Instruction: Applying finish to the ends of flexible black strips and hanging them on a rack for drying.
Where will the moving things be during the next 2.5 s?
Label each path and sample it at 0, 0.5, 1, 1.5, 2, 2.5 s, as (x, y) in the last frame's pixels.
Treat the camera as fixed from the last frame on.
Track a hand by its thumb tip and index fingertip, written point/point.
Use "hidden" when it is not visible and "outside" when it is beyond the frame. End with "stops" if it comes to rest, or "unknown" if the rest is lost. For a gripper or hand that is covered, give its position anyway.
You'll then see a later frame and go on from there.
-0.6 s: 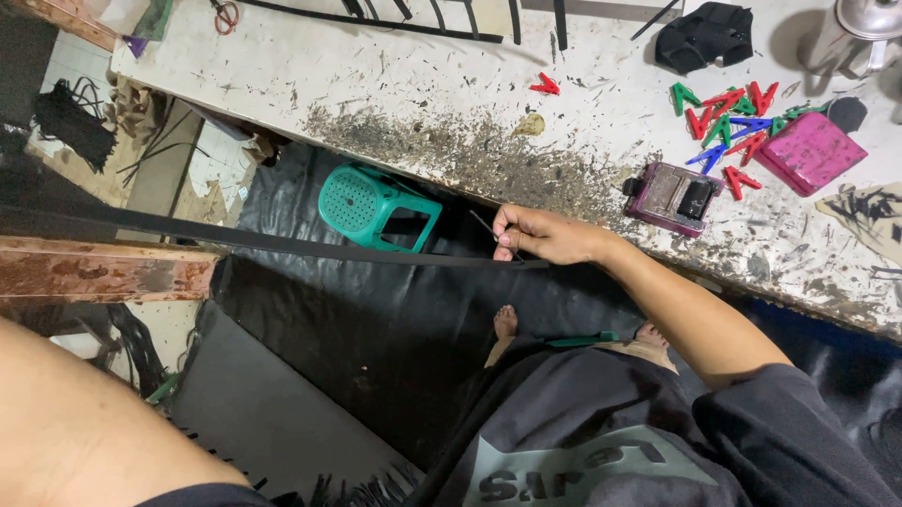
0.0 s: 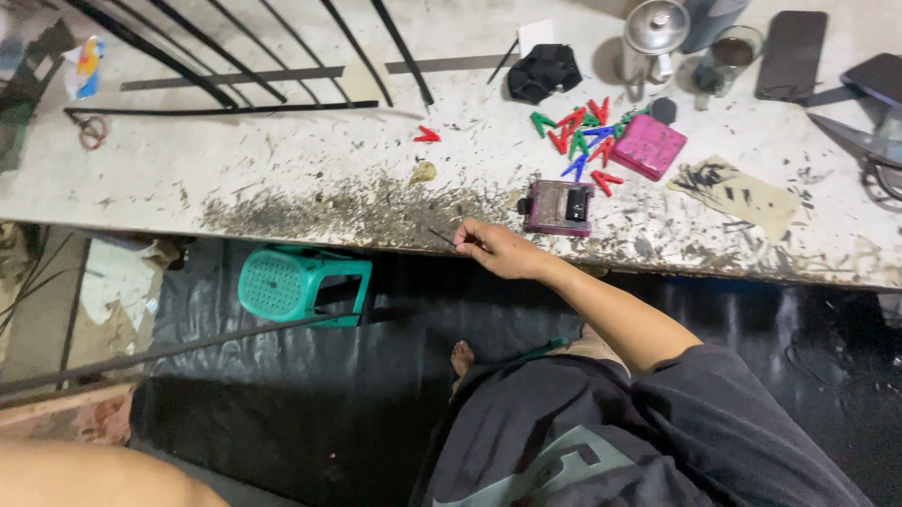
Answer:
long flexible black strip: (116, 356) (173, 338) (209, 305) (237, 295) (246, 302) (243, 300)
thin applicator stick: (445, 239) (629, 177) (628, 188) (680, 198) (669, 164) (669, 163)
right hand: (456, 249)/(460, 244) (634, 189)/(635, 184) (630, 201)/(641, 200) (681, 199)/(692, 203) (677, 184)/(680, 184) (672, 184)/(683, 174)

